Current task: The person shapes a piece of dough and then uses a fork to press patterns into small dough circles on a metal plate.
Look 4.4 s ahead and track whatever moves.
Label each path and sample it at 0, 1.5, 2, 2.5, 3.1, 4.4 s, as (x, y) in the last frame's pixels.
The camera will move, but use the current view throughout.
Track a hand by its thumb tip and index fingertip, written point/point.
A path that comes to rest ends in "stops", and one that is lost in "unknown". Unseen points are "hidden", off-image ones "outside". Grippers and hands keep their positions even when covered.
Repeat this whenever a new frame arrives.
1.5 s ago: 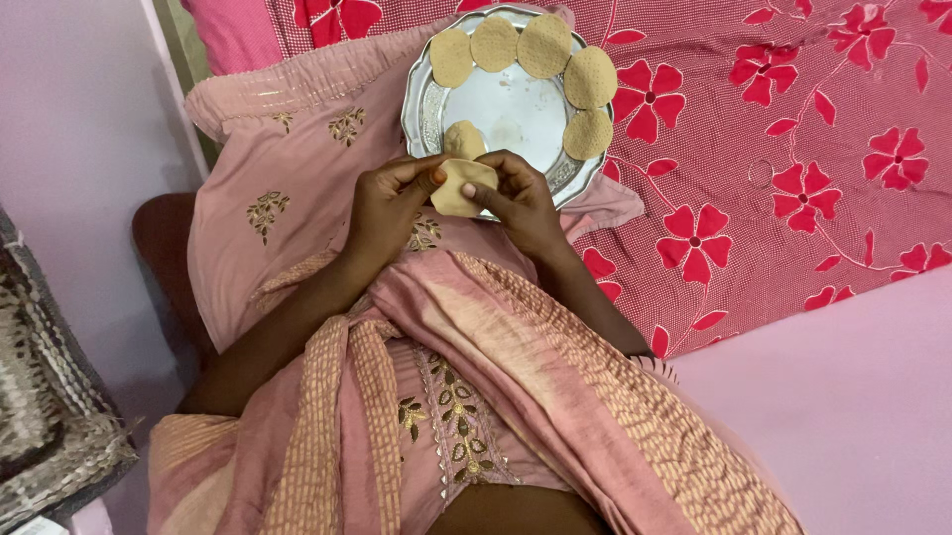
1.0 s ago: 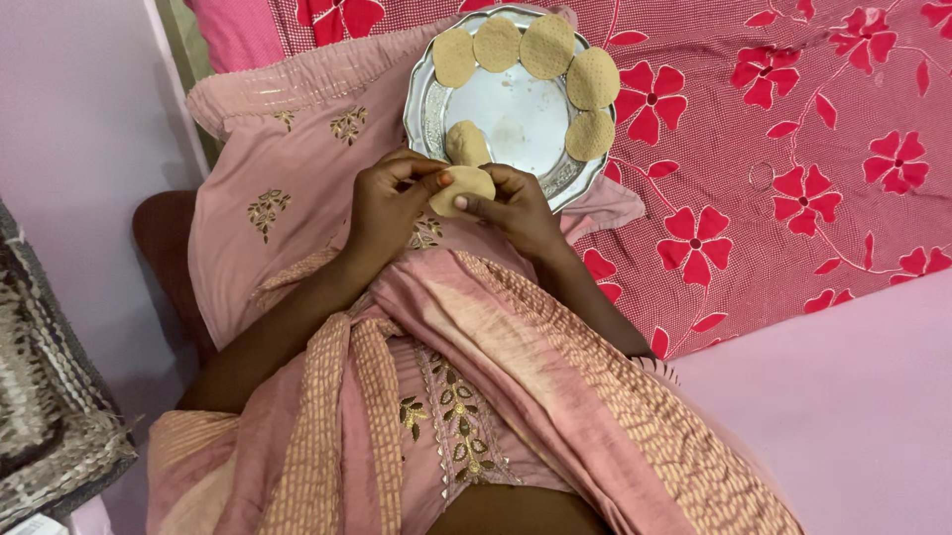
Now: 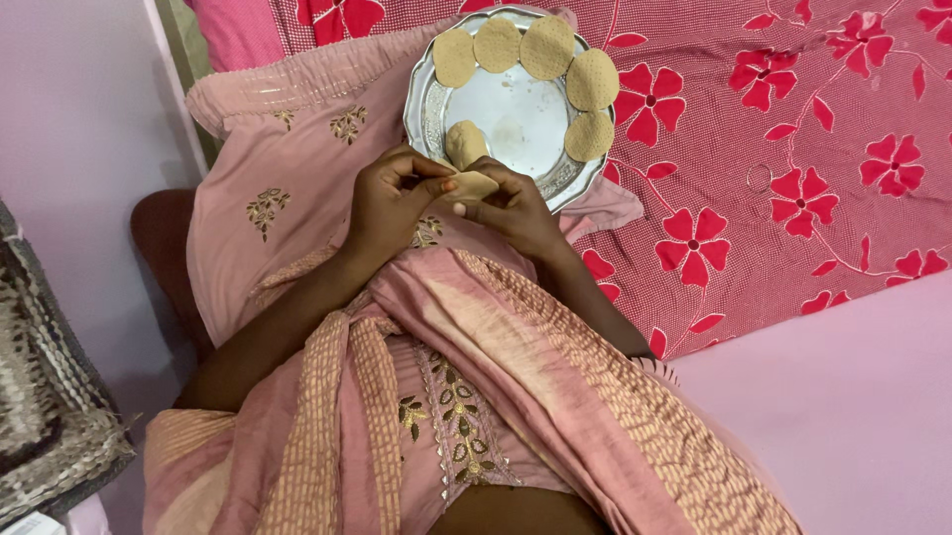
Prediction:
left hand: (449, 183)/(446, 178) (445, 172)/(446, 140) (446, 174)/(439, 159) (449, 187)/(446, 143) (449, 193)/(441, 134) (447, 182)/(447, 168)
right hand: (463, 209)/(459, 188) (462, 201)/(456, 184) (468, 187)/(459, 173) (476, 183)/(470, 173) (483, 179)/(479, 175) (473, 186)/(471, 168)

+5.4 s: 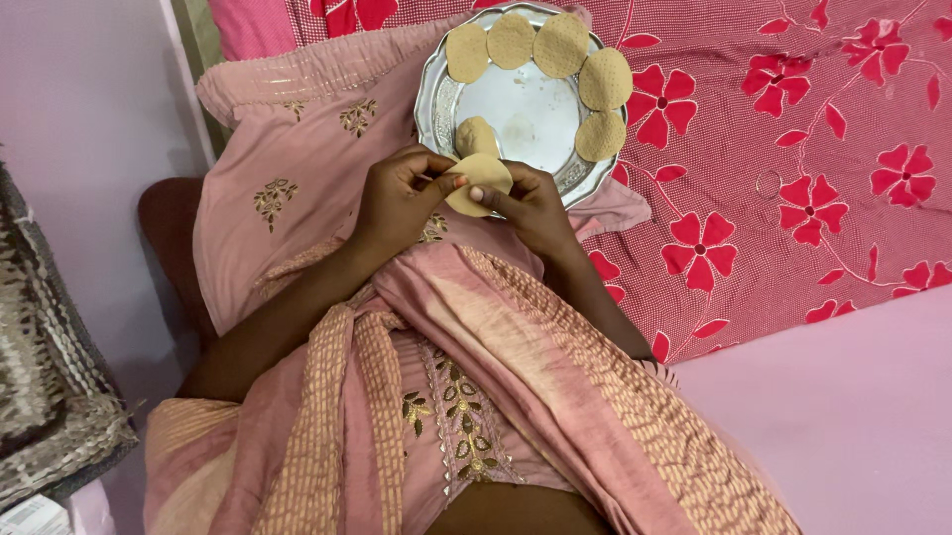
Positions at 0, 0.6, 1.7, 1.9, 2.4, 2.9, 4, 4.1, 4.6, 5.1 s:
left hand: (460, 182)/(457, 174) (460, 184)/(457, 176) (466, 192)/(458, 172) (459, 188)/(455, 168) (464, 185)/(463, 168) (464, 187)/(463, 168) (468, 192)/(467, 179) (469, 196)/(468, 177) (473, 209)/(475, 193) (471, 201)/(471, 189)
right hand: (478, 194)/(470, 178) (480, 193)/(475, 178) (485, 187)/(476, 175) (480, 194)/(474, 181) (483, 188)/(478, 175) (487, 184)/(481, 171) (488, 191)/(486, 175) (488, 195)/(487, 174) (496, 183)/(493, 170) (491, 184)/(485, 173)

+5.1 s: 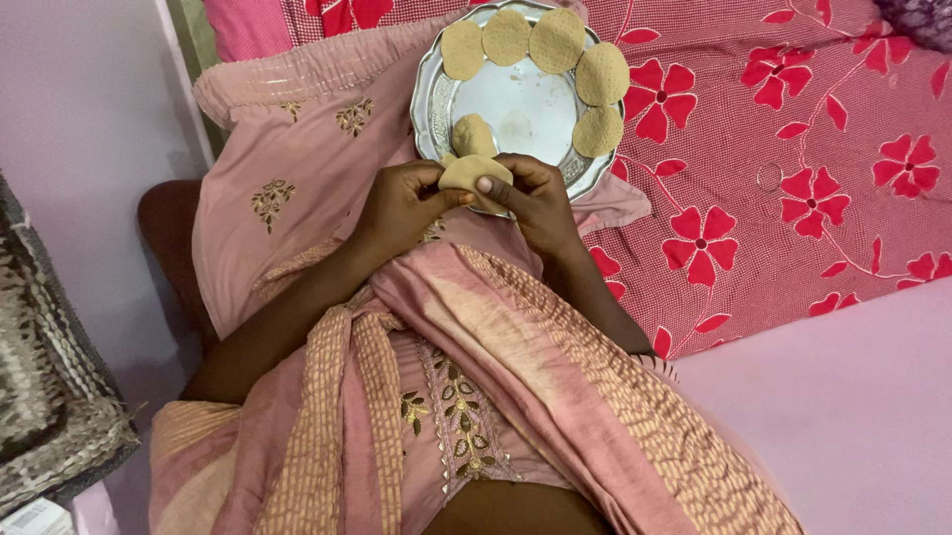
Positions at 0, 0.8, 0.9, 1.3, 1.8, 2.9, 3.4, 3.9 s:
left hand: (467, 200)/(467, 188) (460, 185)/(461, 166) (464, 193)/(461, 171) (457, 185)/(453, 181) (462, 200)/(462, 164) (456, 188)/(461, 158) (460, 193)/(459, 143) (454, 191)/(448, 134)

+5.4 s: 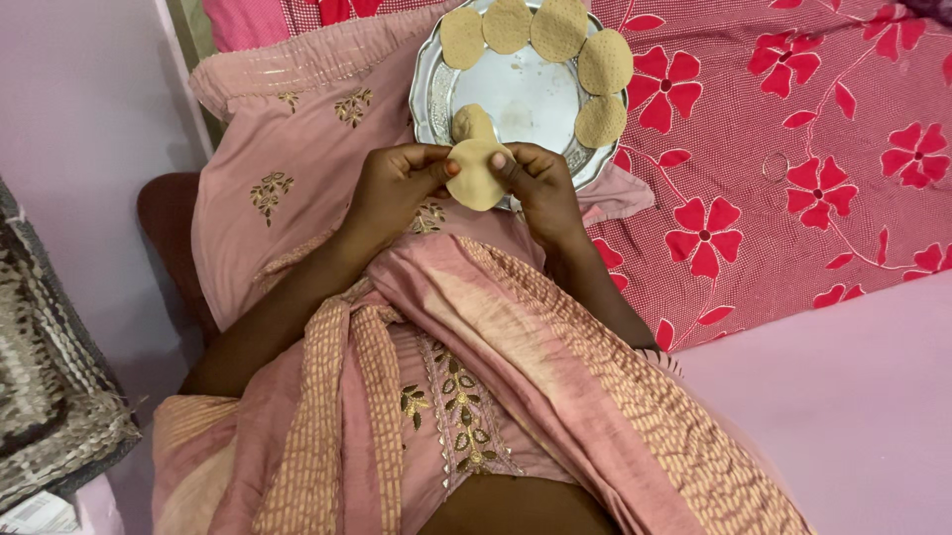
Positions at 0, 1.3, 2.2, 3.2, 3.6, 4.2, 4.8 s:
flattened dough circle: (479, 174) (476, 177) (476, 179) (466, 189) (470, 177) (462, 180) (463, 182)
right hand: (500, 156)/(483, 160) (497, 164)/(482, 162) (495, 167)/(480, 168) (482, 181)/(477, 165) (482, 185)/(481, 163) (475, 193)/(471, 164) (473, 195)/(469, 164)

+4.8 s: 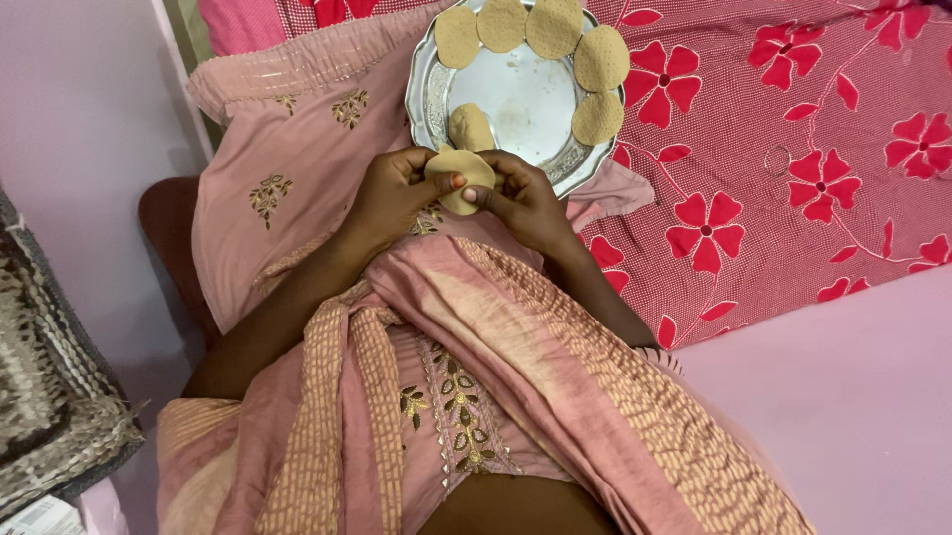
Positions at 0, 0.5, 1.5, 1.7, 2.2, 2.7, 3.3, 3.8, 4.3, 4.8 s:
right hand: (470, 193)/(466, 162) (470, 192)/(465, 165) (470, 191)/(464, 162) (469, 193)/(463, 160) (471, 190)/(466, 180) stops

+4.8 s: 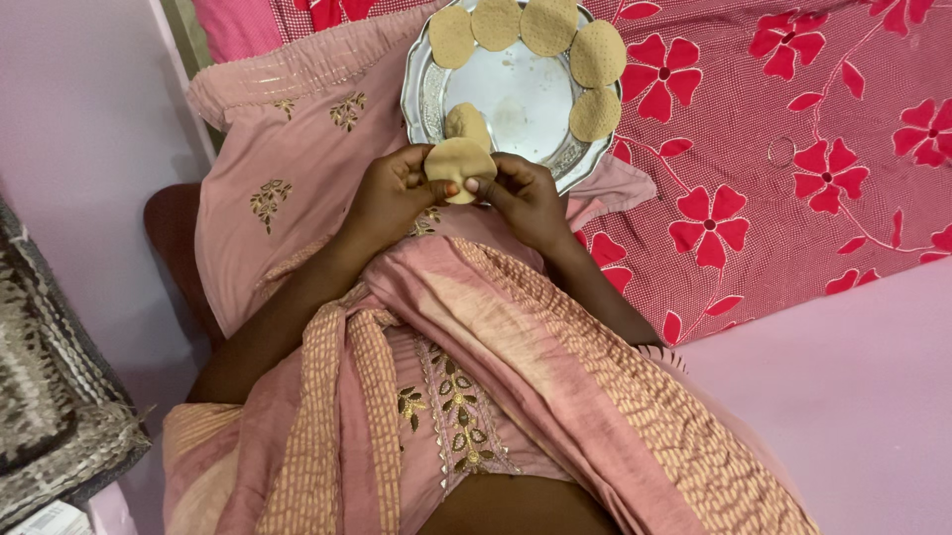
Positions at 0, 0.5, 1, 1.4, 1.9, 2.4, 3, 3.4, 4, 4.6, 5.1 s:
left hand: (453, 186)/(454, 160) (451, 188)/(453, 157) (454, 189)/(453, 158) (452, 183)/(447, 147) (453, 178)/(453, 131) (454, 172)/(455, 151) (455, 174)/(456, 156) (455, 180)/(459, 159) stops
right hand: (474, 184)/(469, 176) (478, 181)/(473, 166) (479, 178)/(475, 166) (488, 165)/(477, 153) (496, 152)/(484, 151) (490, 159)/(482, 154) (489, 172)/(482, 154) (486, 169)/(481, 163) (476, 177)/(474, 175) (469, 183)/(468, 176) (482, 163)/(469, 173)

